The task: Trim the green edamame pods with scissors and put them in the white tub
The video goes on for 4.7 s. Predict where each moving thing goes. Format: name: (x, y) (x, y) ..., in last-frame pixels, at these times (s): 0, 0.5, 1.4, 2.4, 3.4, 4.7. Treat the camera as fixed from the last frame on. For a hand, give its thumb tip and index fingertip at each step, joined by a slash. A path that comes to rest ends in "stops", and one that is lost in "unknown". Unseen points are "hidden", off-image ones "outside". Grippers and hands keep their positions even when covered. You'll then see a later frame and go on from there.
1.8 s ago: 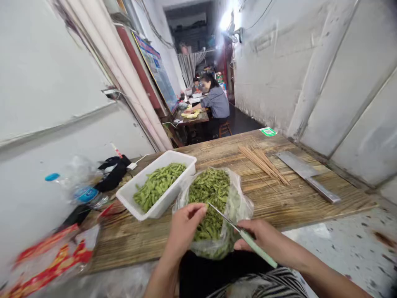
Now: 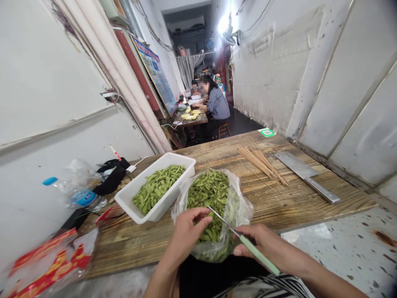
left hand: (212, 217)/(212, 215) (211, 209)/(204, 210) (218, 212)/(211, 217) (189, 217)/(193, 217) (199, 215)/(202, 219) (215, 209)/(211, 211)

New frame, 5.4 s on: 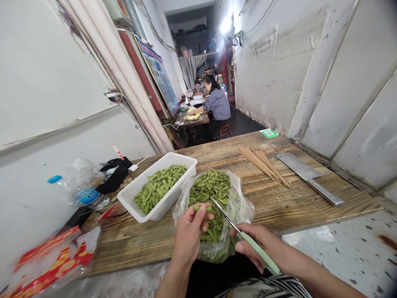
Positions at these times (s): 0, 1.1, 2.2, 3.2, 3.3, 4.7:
green edamame pod: (202, 208) (209, 212) hidden hidden hidden hidden
green edamame pod: hidden hidden (207, 211) (200, 205) (201, 206) hidden
left hand: (209, 205)/(209, 206) (215, 215)/(215, 226) (213, 210)/(212, 211) (207, 207)/(205, 206) (207, 208)/(204, 205) (170, 190)/(168, 185)
right hand: (233, 245)/(233, 243) (231, 249)/(235, 247) (239, 240)/(239, 240) (236, 243)/(235, 243) (237, 246)/(235, 245) (235, 235)/(235, 236)

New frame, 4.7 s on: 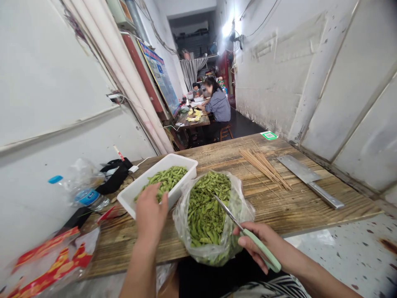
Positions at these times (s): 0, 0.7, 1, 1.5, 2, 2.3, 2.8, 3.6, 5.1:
scissors with pale green handles: (246, 233) (247, 235) (244, 239) (243, 240) (246, 237) (244, 238) (242, 241) (243, 236) (243, 239)
green edamame pod: hidden (208, 204) (211, 210) (211, 213) (208, 210) (209, 213) (205, 212) hidden hidden
left hand: (170, 192)/(168, 186) (211, 206)/(210, 203) (214, 213)/(217, 214) (217, 215)/(214, 217) (210, 209)/(206, 212) (212, 211)/(207, 215) (203, 209)/(199, 212) (201, 210)/(204, 212) (212, 214)/(212, 214)
right hand: (235, 237)/(235, 238) (238, 244)/(239, 245) (234, 249)/(236, 249) (231, 252)/(239, 252) (237, 249)/(232, 245) (235, 252)/(234, 248) (230, 256)/(238, 253) (233, 247)/(234, 244) (233, 257)/(234, 246)

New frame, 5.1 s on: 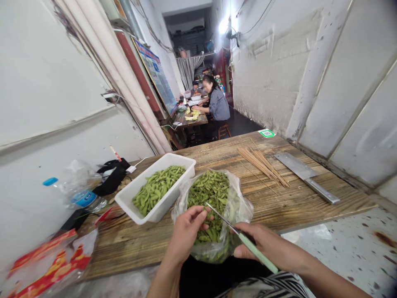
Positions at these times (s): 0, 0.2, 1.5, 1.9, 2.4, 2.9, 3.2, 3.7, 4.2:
scissors with pale green handles: (242, 237) (241, 237) (246, 227) (245, 229) (242, 234) (242, 235) (242, 237) (246, 228) (246, 226)
green edamame pod: hidden hidden (214, 203) (210, 206) (210, 211) (203, 207) (209, 210) hidden hidden
left hand: (210, 212)/(211, 212) (212, 213)/(213, 215) (216, 205)/(216, 203) (214, 208)/(210, 204) (216, 213)/(210, 212) (209, 207)/(204, 210) (212, 209)/(204, 217) (172, 189)/(168, 182) (208, 193)/(208, 196)
right hand: (232, 255)/(233, 243) (232, 257)/(233, 243) (236, 235)/(237, 233) (235, 240)/(239, 240) (231, 248)/(240, 246) (233, 250)/(238, 248) (228, 250)/(233, 249) (236, 235)/(235, 234) (236, 233)/(236, 232)

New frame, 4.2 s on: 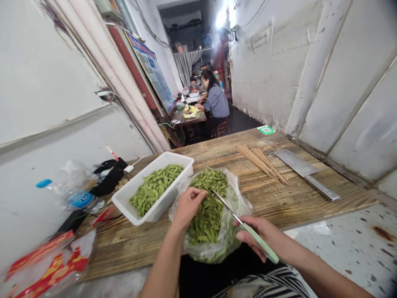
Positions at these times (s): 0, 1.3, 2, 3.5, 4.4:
scissors with pale green handles: (245, 226) (241, 235) (243, 236) (237, 236) (265, 211)
green edamame pod: (204, 193) (211, 211) (202, 209) (205, 210) hidden
left hand: (207, 192)/(206, 195) (214, 213)/(211, 213) (204, 206)/(199, 212) (204, 207)/(199, 216) (218, 241)/(224, 232)
right hand: (235, 233)/(235, 232) (231, 250)/(233, 244) (233, 252)/(234, 245) (226, 244)/(228, 244) (249, 209)/(253, 210)

